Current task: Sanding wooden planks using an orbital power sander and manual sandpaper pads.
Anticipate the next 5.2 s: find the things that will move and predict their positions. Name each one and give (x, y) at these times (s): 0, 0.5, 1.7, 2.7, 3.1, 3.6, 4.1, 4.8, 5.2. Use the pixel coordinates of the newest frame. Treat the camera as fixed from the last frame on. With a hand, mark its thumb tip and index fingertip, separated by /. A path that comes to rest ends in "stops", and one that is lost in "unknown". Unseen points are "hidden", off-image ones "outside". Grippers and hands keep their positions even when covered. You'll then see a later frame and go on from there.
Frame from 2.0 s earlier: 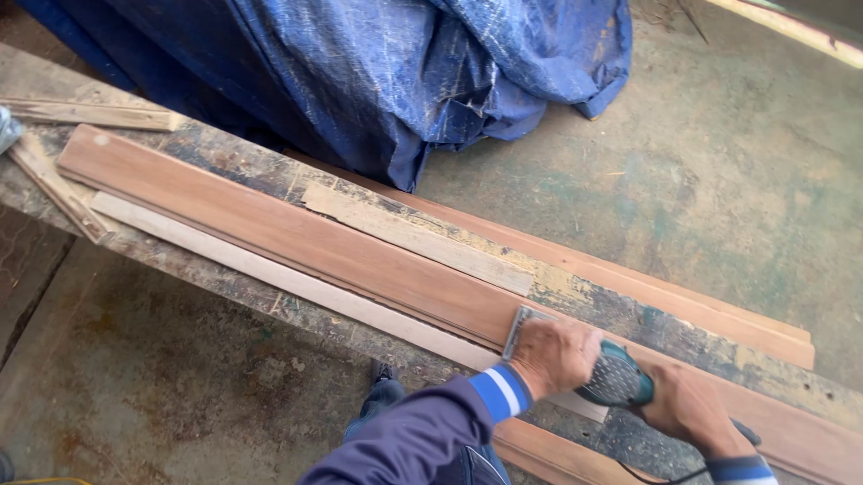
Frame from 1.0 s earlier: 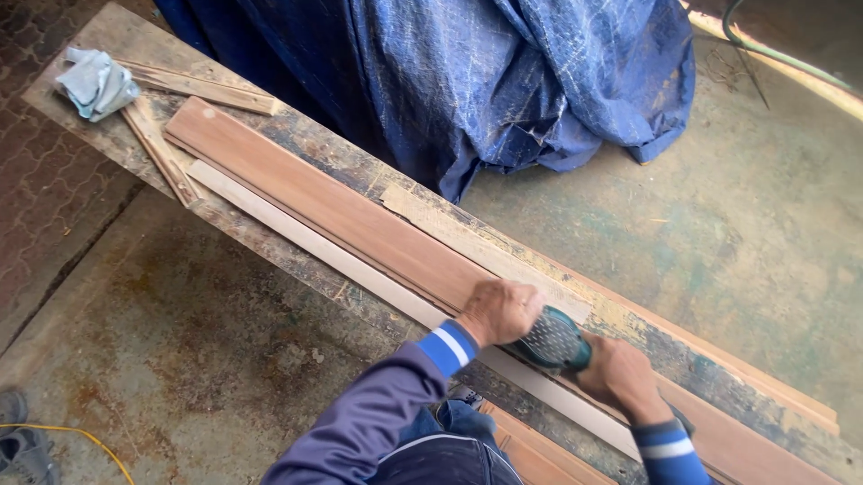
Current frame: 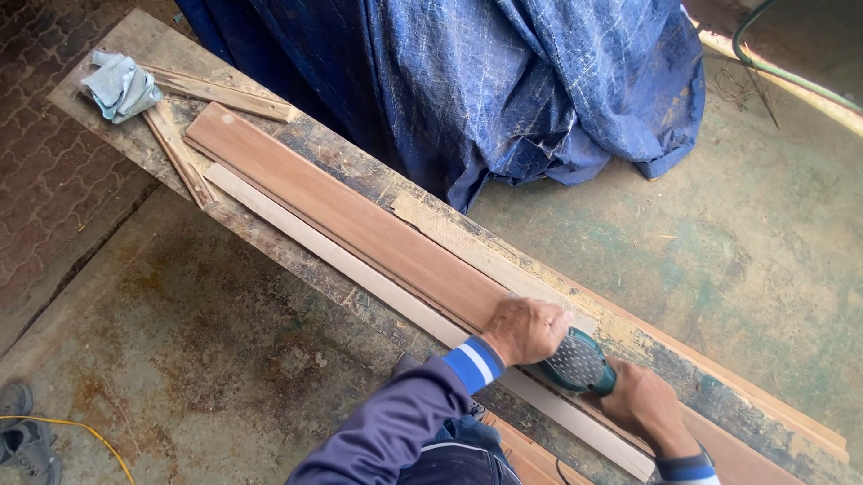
teal orbital power sander: (573, 361) (676, 422) (531, 318) (461, 281) (566, 361) (709, 459) outside outside outside
left hand: (562, 311)/(548, 331) (679, 374)/(659, 384) (526, 257)/(517, 277) (471, 229)/(465, 240) (592, 314)/(575, 322) (751, 422)/(719, 420) outside outside outside
right hand: (589, 394)/(597, 369) (683, 458)/(690, 432) (539, 356)/(557, 344) (490, 321)/(491, 316) (583, 409)/(578, 395) outside outside outside outside

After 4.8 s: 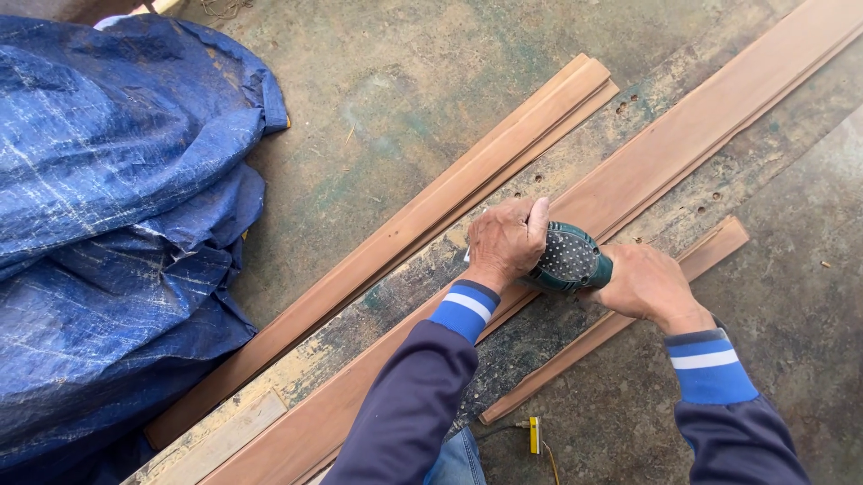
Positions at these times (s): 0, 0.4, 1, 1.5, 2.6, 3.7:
teal orbital power sander: (566, 257) (508, 301) (425, 363) (363, 419) outside (349, 450)
left hand: (542, 201)/(537, 220) (477, 252)/(477, 266) (384, 322)/(389, 336) (311, 387)/(324, 397) outside (283, 433)/(299, 433)
right hand: (584, 297)/(596, 270) (528, 337)/(539, 312) (454, 390)/(470, 365) (396, 443)/(411, 413) outside (385, 467)/(406, 435)

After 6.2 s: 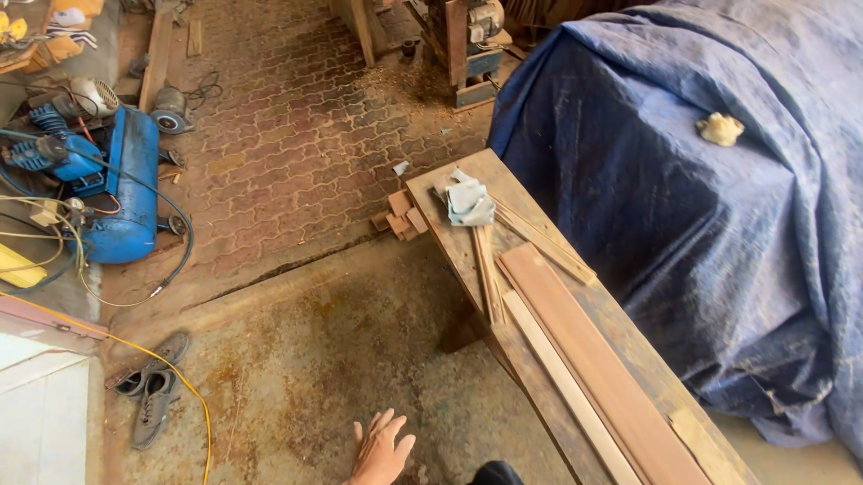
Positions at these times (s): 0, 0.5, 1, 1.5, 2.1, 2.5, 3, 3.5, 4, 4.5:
folded blue-and-white sandpaper: (468, 203) (468, 203) (463, 187) (470, 181) (441, 163) (452, 174) (540, 336) (712, 455) outside outside
light grey sandpaper sheet: hidden hidden (483, 235) (487, 224) (487, 215) (524, 261) outside outside outside outside
left hand: (415, 438)/(405, 416) (438, 294)/(430, 279) (464, 212)/(462, 196) (461, 207)/(458, 202) (430, 188)/(432, 184) (440, 202)/(450, 193) (527, 357)/(538, 353) (655, 446)/(677, 443) outside outside
right hand: (631, 460)/(649, 442) (540, 303)/(551, 287) (489, 233)/(503, 232) (502, 224)/(511, 229) (468, 231)/(482, 216) (536, 274)/(540, 273) outside outside outside outside

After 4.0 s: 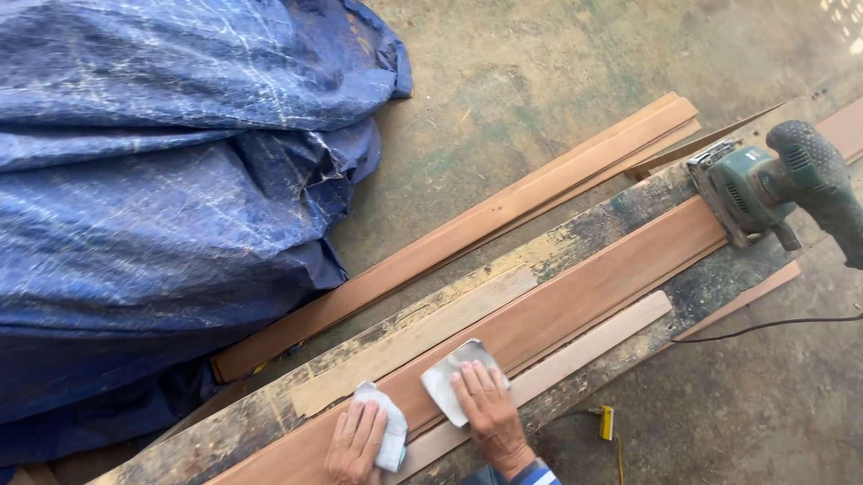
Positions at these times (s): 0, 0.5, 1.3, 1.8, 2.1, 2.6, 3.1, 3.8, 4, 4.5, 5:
folded blue-and-white sandpaper: (383, 424) (407, 410) (549, 340) (533, 339) (523, 343) (523, 342) (519, 344) (686, 259) (657, 288) (672, 273) (698, 253)
light grey sandpaper sheet: (462, 381) (522, 367) (687, 250) (687, 255) (611, 322) (642, 294) (687, 264) (688, 240) stops
left hand: (373, 448)/(381, 410) (395, 422)/(389, 408) (488, 380)/(505, 351) (489, 380)/(494, 353) (483, 383)/(496, 354) (483, 383)/(494, 355) (480, 386)/(492, 354) (620, 302)/(645, 273) (596, 323)/(625, 298) (616, 309)/(640, 286) (639, 296)/(663, 269)
right hand: (490, 382)/(479, 353) (547, 354)/(539, 331) (667, 267)/(669, 246) (641, 286)/(645, 258) (606, 328)/(613, 296) (618, 314)/(623, 286) (640, 291)/(653, 264) (678, 257)/(679, 227) stops

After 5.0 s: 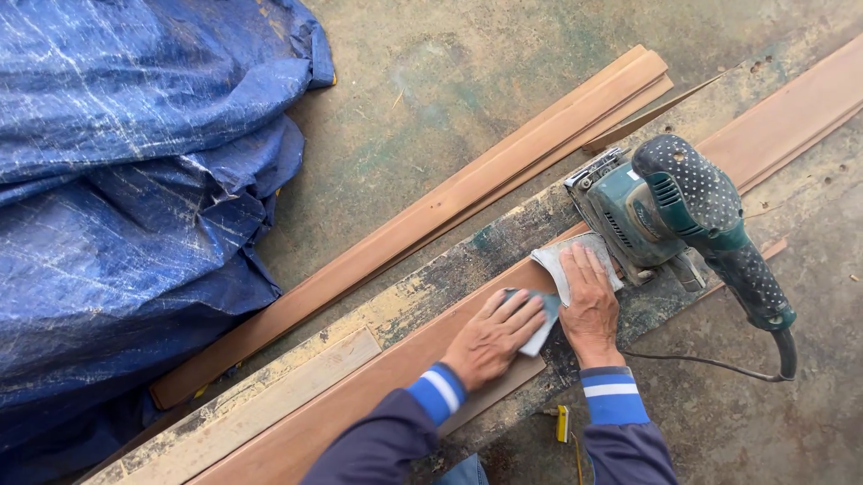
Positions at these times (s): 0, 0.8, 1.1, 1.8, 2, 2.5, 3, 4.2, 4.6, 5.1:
folded blue-and-white sandpaper: (537, 318) (337, 442) (280, 471) (297, 466) (296, 461) (300, 453) (448, 381) outside outside outside
light grey sandpaper sheet: (577, 265) (454, 351) (504, 313) (524, 342) (373, 457) (359, 462) (586, 298) outside (382, 395) (395, 381)
left hand: (504, 349)/(531, 317) (332, 453)/(348, 422) outside/(284, 465) outside/(301, 457) outside/(300, 455) (285, 475)/(300, 441) (422, 398)/(445, 367) outside outside outside
right hand: (568, 291)/(565, 251) (466, 354)/(458, 325) (481, 337)/(476, 311) (495, 352)/(501, 331) (391, 442)/(395, 417) (387, 447)/(379, 419) (577, 313)/(581, 280) outside/(263, 461) (361, 407)/(356, 386) (359, 389)/(361, 373)

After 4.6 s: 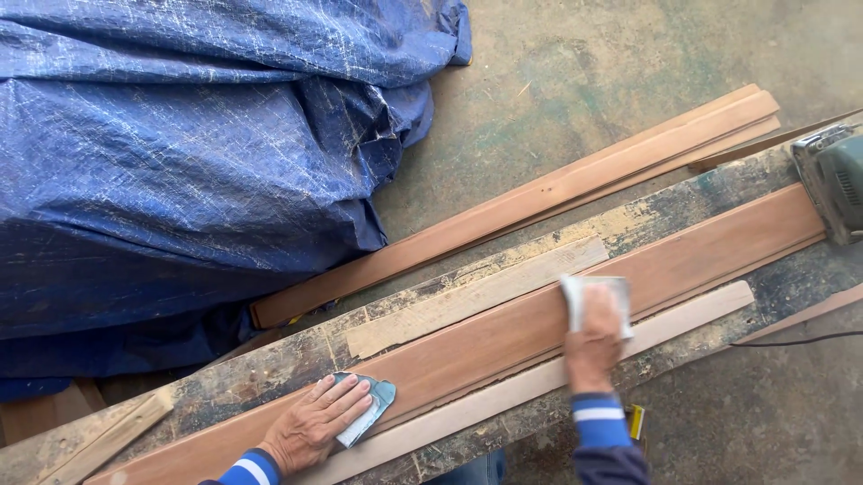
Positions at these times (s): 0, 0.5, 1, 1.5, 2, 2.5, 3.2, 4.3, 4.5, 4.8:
folded blue-and-white sandpaper: (364, 406) (366, 408) (365, 410) (385, 398) (512, 339) (541, 351) (252, 467) (169, 467) stops
light grey sandpaper sheet: (596, 304) (617, 291) (626, 291) (641, 304) (674, 289) (684, 293) (587, 342) (477, 367) (351, 408) (332, 394)
left hand: (342, 427)/(367, 394) (344, 427)/(369, 397) (346, 430)/(370, 397) (375, 412)/(403, 377) (493, 358)/(508, 332) (517, 373)/(527, 348) outside/(252, 457) outside/(196, 448) outside/(153, 460) (183, 483)/(156, 458)
right hand: (561, 317)/(568, 294) (564, 299)/(573, 284) (582, 308)/(586, 282) (614, 318)/(616, 292) (666, 302)/(665, 274) (668, 319)/(664, 296) (543, 360)/(546, 339) (454, 387)/(441, 361) (365, 404)/(336, 391) (354, 404)/(310, 400)

